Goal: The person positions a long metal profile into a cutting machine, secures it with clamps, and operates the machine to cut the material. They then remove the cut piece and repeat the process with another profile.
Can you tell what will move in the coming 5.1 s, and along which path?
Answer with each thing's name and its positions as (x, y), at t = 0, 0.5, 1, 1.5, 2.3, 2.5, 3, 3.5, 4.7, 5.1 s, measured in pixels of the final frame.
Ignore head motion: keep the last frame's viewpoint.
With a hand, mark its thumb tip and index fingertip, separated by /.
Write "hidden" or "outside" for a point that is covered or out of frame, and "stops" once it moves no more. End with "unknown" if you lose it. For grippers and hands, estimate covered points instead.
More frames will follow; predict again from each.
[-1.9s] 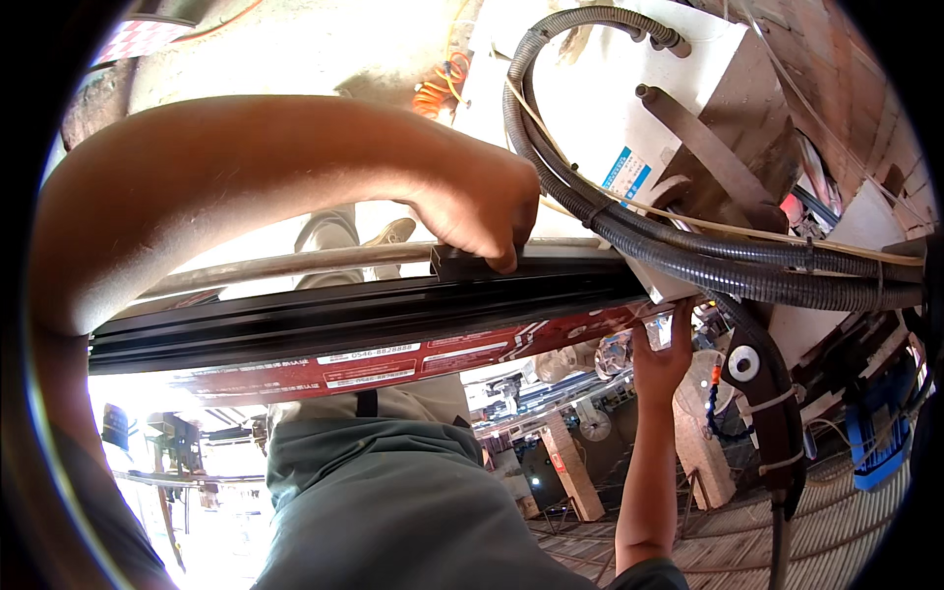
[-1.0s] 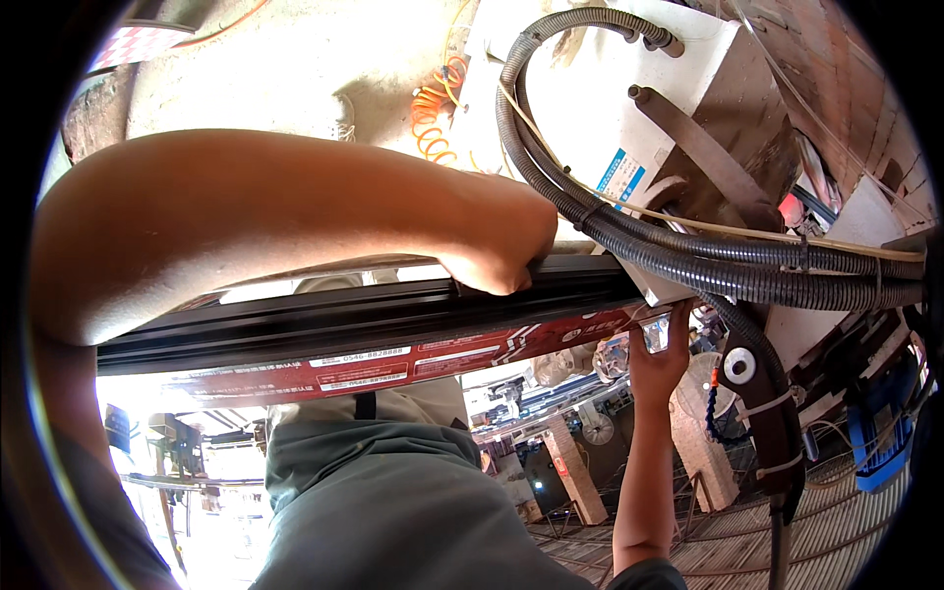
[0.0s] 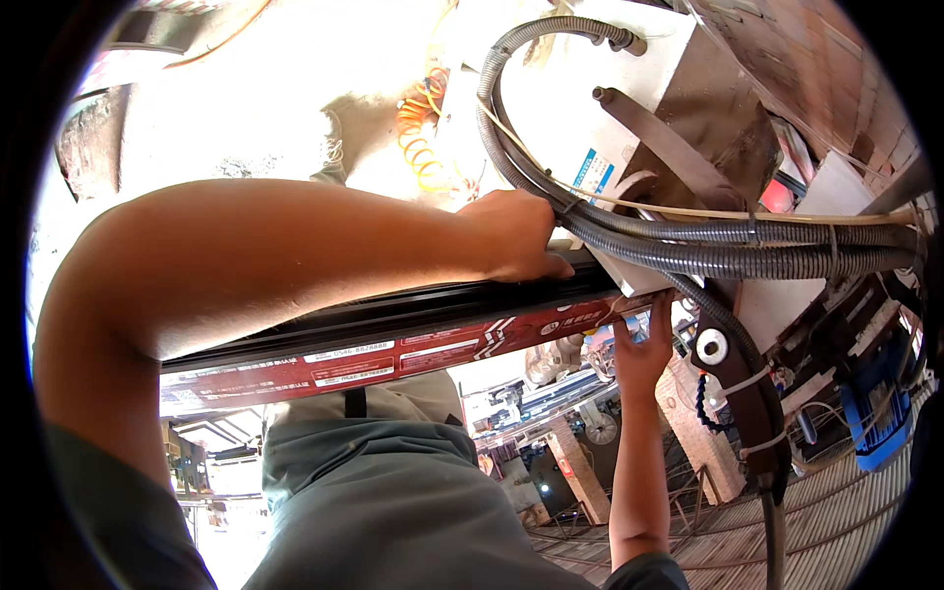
long black metal profile with red film: (575, 307) (583, 304) (586, 300) (586, 301) (597, 297) (601, 293) (629, 299) (658, 281) (623, 246) (636, 248)
left hand: (567, 274)/(523, 258) (571, 274)/(521, 254) (565, 276)/(520, 252) (559, 267)/(514, 255) (591, 271)/(518, 245) (600, 271)/(522, 231) (584, 315)/(566, 240) (588, 308)/(578, 240) (577, 291)/(590, 243) (573, 288)/(586, 257)
right hand: (621, 318)/(661, 290) (623, 316)/(658, 291) (610, 291)/(659, 289) (611, 291)/(655, 285) (599, 288)/(648, 281) (602, 289)/(651, 282) (607, 284)/(659, 275) (580, 366)/(602, 348) (694, 267)/(712, 260) (693, 259)/(704, 253)

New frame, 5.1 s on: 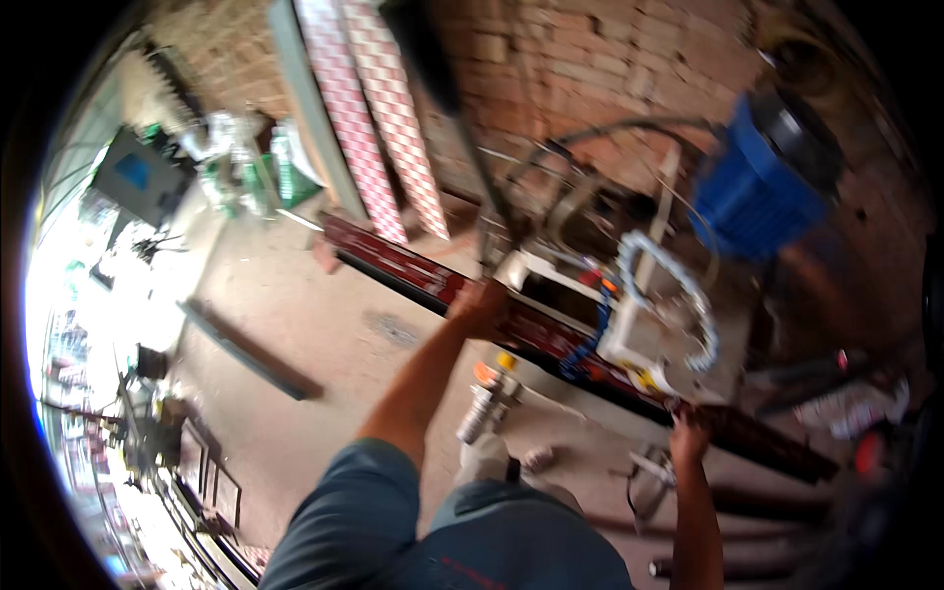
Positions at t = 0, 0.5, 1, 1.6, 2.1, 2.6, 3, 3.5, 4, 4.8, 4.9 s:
long black metal profile with red film: (561, 342) (576, 360) (566, 351) (553, 342) (551, 339) (558, 342) (554, 341) (560, 346) (566, 350) (578, 360) (578, 360)
left hand: (503, 343)/(498, 295) (510, 349)/(497, 294) (512, 347)/(499, 295) (511, 348)/(507, 284) (460, 368)/(461, 357) (491, 337)/(495, 336) (486, 339)/(493, 335) (471, 372)/(472, 356) (407, 442)/(413, 427) (359, 342)/(361, 322) (339, 283)/(349, 259)
right hand: (674, 421)/(682, 410) (668, 423)/(684, 412) (563, 353)/(573, 333) (548, 323)/(565, 320) (558, 327)/(574, 319) (557, 325)/(574, 318) (556, 325)/(571, 317) (555, 326)/(571, 319) (548, 320)/(564, 308) (665, 466)/(663, 453) (722, 452)/(720, 433)

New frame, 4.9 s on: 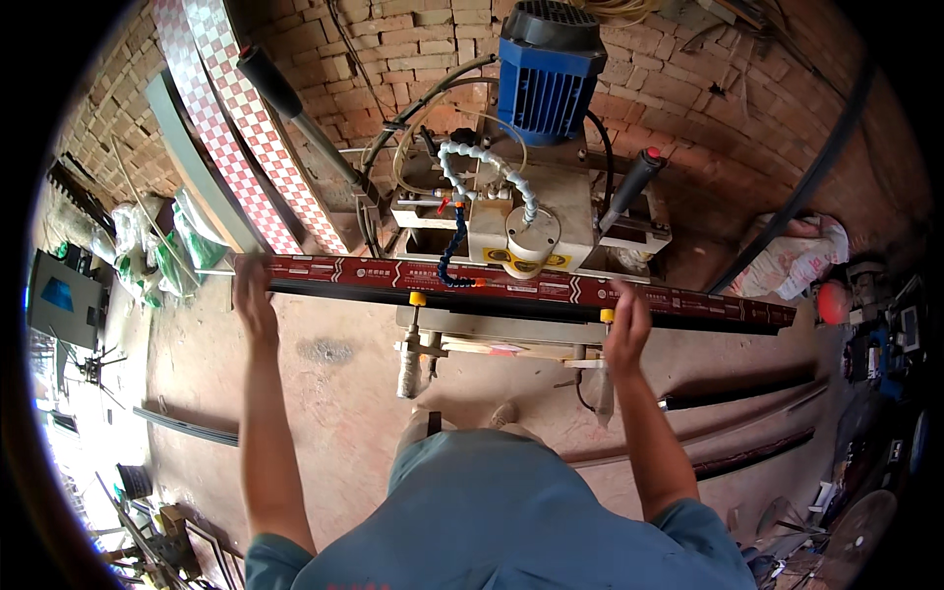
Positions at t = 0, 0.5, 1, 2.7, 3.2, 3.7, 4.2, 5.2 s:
long steel lever with black grip: (298, 115) (321, 116) (337, 121) (290, 190) stops
left hand: (252, 269)/(256, 252) (231, 26)/(283, 15) (252, 35)/(286, 59) (189, 167)/(236, 164) (187, 165)/(236, 166) (186, 170)/(239, 169) (181, 174)/(232, 171) (181, 174)/(237, 164)
right hand: (624, 297)/(615, 284) (673, 150)/(641, 143) (680, 150)/(655, 168) (639, 139)/(638, 169) (637, 142)/(639, 170) (631, 139)/(630, 167) (640, 143)/(640, 169) (630, 138)/(628, 165)

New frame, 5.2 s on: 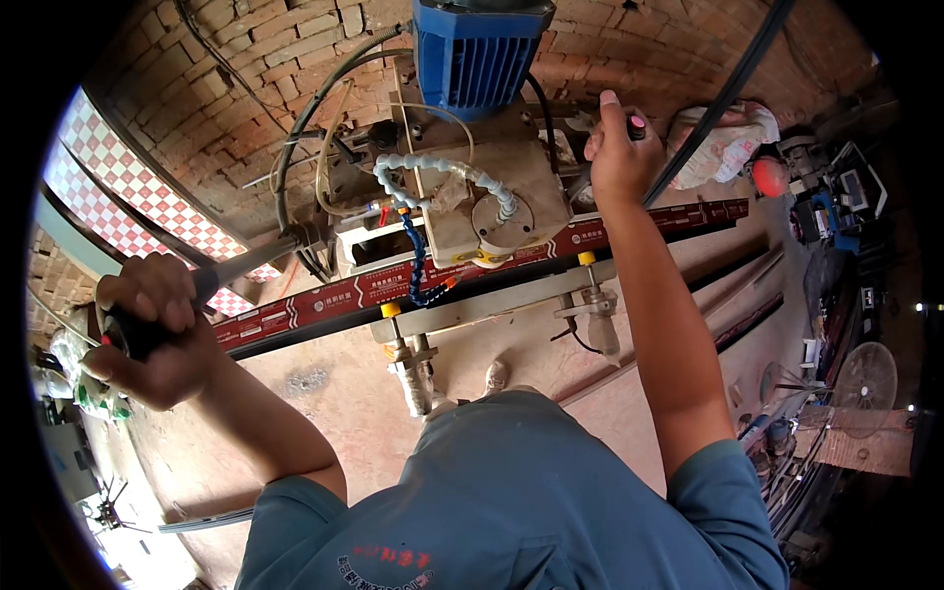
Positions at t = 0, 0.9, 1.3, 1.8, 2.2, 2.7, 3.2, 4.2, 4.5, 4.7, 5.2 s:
long steel lever with black grip: (215, 276) (214, 284) (213, 286) (214, 286) (209, 276) (215, 288) (215, 290) (232, 317) (244, 337) (249, 345) (256, 344)
left hand: (89, 373)/(142, 306) (109, 376)/(147, 336) (126, 307)/(147, 335) (128, 305)/(152, 340) (123, 280)/(145, 318) (121, 308)/(143, 341) (127, 316)/(148, 349) (154, 358)/(174, 379) (184, 396)/(204, 412) (195, 408)/(216, 421) (203, 417)/(229, 430)
right hand: (610, 96)/(610, 126) (619, 96)/(620, 126) (618, 95)/(620, 126) (619, 96)/(621, 126) (617, 95)/(617, 126) (615, 97)/(616, 126) (615, 99)/(618, 129) (609, 107)/(607, 126) (606, 106)/(604, 126) (604, 107)/(605, 127) (600, 113)/(602, 137)

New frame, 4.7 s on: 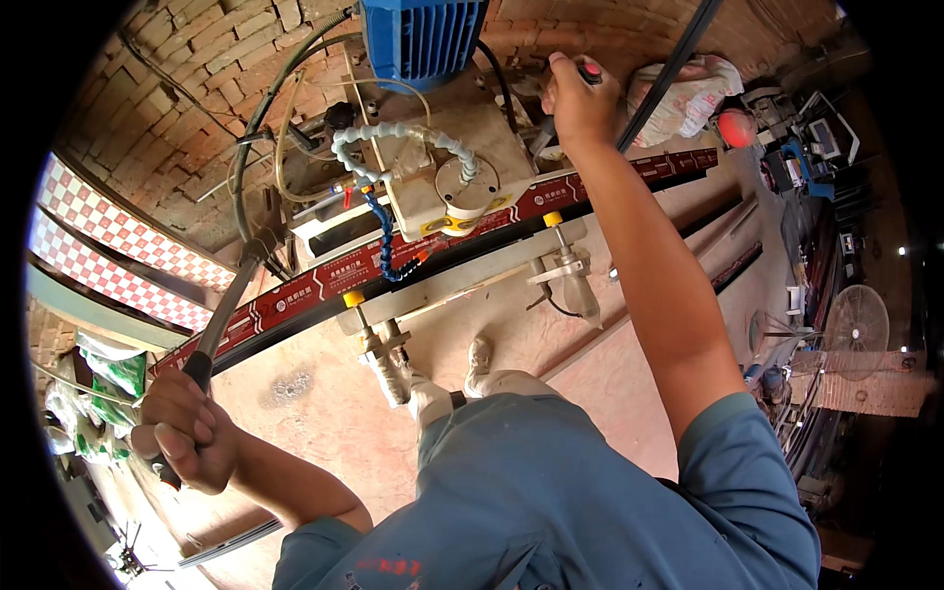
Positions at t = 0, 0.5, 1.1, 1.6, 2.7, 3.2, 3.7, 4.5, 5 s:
long steel lever with black grip: (204, 354) (210, 351) (209, 355) (207, 354) (205, 353) (213, 366) (222, 376) (244, 390) (249, 393)
left hand: (160, 430)/(184, 442) (167, 438)/(197, 449) (168, 438)/(195, 446) (167, 422)/(191, 443) (160, 428)/(186, 439) (195, 452)/(211, 450) (231, 466)/(242, 465) (283, 483)/(280, 481) (282, 487)/(277, 478)

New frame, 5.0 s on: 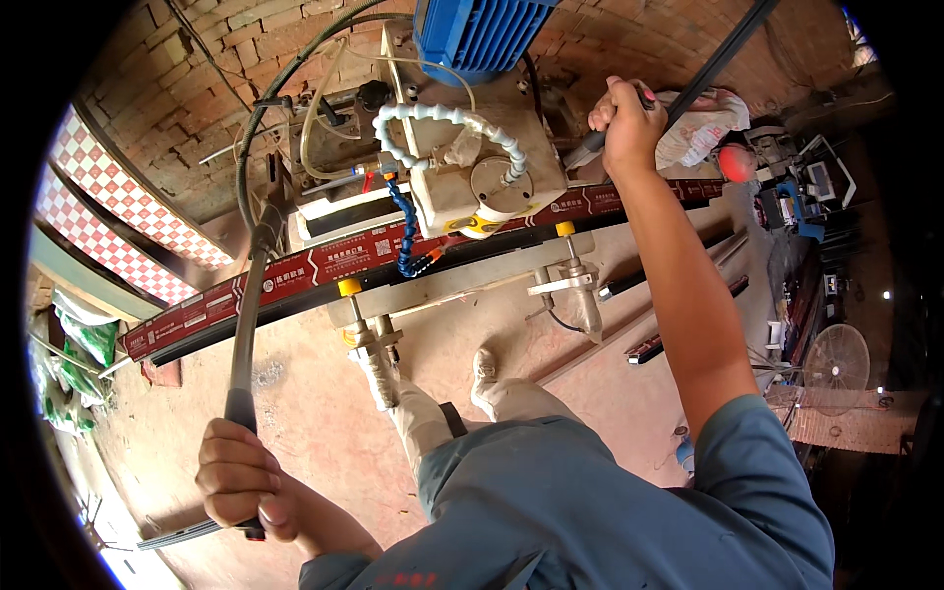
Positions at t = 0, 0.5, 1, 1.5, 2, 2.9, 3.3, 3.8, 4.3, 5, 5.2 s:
long steel lever with black grip: (239, 389) (245, 389) (246, 394) (247, 394) (250, 395) (246, 390) (248, 394) (252, 398) (275, 418) (286, 419) (288, 424)
left hand: (280, 511)/(267, 494) (286, 506)/(275, 498) (299, 527)/(282, 515) (304, 524)/(283, 515) (304, 519)/(285, 508) (303, 513)/(286, 507) (306, 518)/(288, 512) (316, 527)/(296, 514) (335, 524)/(316, 521) (334, 511)/(325, 506) (339, 513)/(324, 508)
right hand: (611, 80)/(621, 100) (611, 80)/(619, 98) (614, 81)/(620, 96) (609, 75)/(609, 83) (613, 81)/(610, 83) (624, 88)/(619, 87) (613, 83)/(618, 100) (617, 81)/(624, 100) (625, 81)/(629, 101) (633, 78)/(638, 102) (631, 74)/(635, 96)

